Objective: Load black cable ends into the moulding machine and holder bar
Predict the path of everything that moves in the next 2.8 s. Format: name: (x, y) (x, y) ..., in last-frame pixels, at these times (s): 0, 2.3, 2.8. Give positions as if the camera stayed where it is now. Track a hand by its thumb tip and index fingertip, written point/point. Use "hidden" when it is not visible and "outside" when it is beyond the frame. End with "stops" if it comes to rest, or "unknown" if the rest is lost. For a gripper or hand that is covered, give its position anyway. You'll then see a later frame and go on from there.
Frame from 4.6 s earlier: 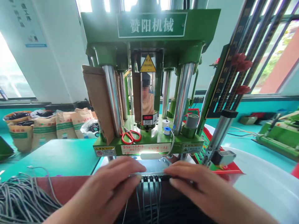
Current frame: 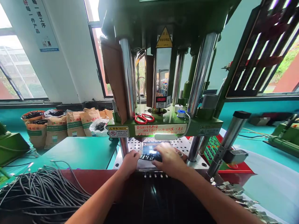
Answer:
brown-backed smartphone: (151, 153) (159, 153) (158, 152)
right hand: (155, 159)/(155, 152) (169, 160)/(172, 161) (169, 157)/(172, 161)

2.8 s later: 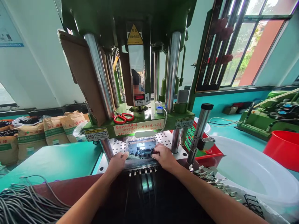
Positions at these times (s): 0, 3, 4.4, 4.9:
small set of black cables with metal plugs: (146, 184) (146, 184) (142, 166) (144, 165)
brown-backed smartphone: (143, 151) (163, 149) stops
left hand: (128, 155)/(125, 159) (122, 165)/(121, 164) unknown
right hand: (152, 155)/(155, 157) (193, 171)/(188, 168) (151, 131)/(152, 128) unknown

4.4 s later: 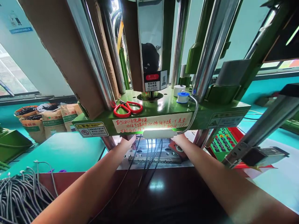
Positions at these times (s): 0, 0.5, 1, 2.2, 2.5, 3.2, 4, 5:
small set of black cables with metal plugs: (150, 161) (152, 161) (154, 162) (151, 164) (151, 164) (152, 163) (154, 168) (154, 168)

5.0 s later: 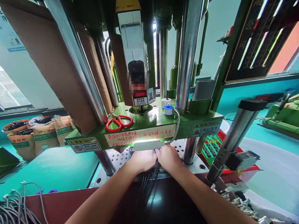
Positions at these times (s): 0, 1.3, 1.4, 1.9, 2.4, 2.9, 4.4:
left hand: (156, 151)/(156, 148) (153, 151)/(153, 151) (153, 151)/(152, 151) (153, 151)/(152, 151) (154, 151)/(153, 152) (144, 149)/(147, 150) (146, 156)/(145, 147)
right hand: (158, 150)/(157, 149) (162, 147)/(159, 148) (161, 148)/(158, 149) (160, 149)/(157, 148) (160, 148)/(157, 149) (156, 147)/(155, 147) (149, 152)/(147, 147)

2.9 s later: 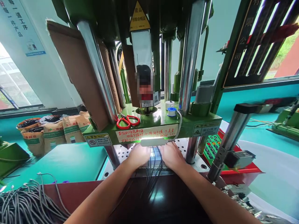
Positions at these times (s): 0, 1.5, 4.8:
small set of black cables with metal plugs: (153, 172) (152, 182) (142, 196)
left hand: (148, 147)/(151, 148) (150, 153)/(149, 146) unknown
right hand: (160, 146)/(158, 146) (153, 150)/(151, 145) unknown

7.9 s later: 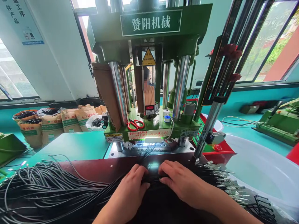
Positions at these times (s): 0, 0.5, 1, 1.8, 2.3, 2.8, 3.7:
handful of black cables with metal plugs: (154, 179) (153, 178) (153, 183) (163, 166) (194, 193) (184, 192) (164, 191)
left hand: (145, 183)/(149, 178) (145, 180)/(146, 180) (146, 194)/(146, 193) (150, 175)/(148, 179) (199, 219)/(191, 223) unknown
right hand: (164, 179)/(162, 179) (160, 176)/(162, 180) (165, 196)/(166, 190) (194, 162)/(187, 165) (196, 178)/(185, 179) (170, 167)/(166, 169) unknown

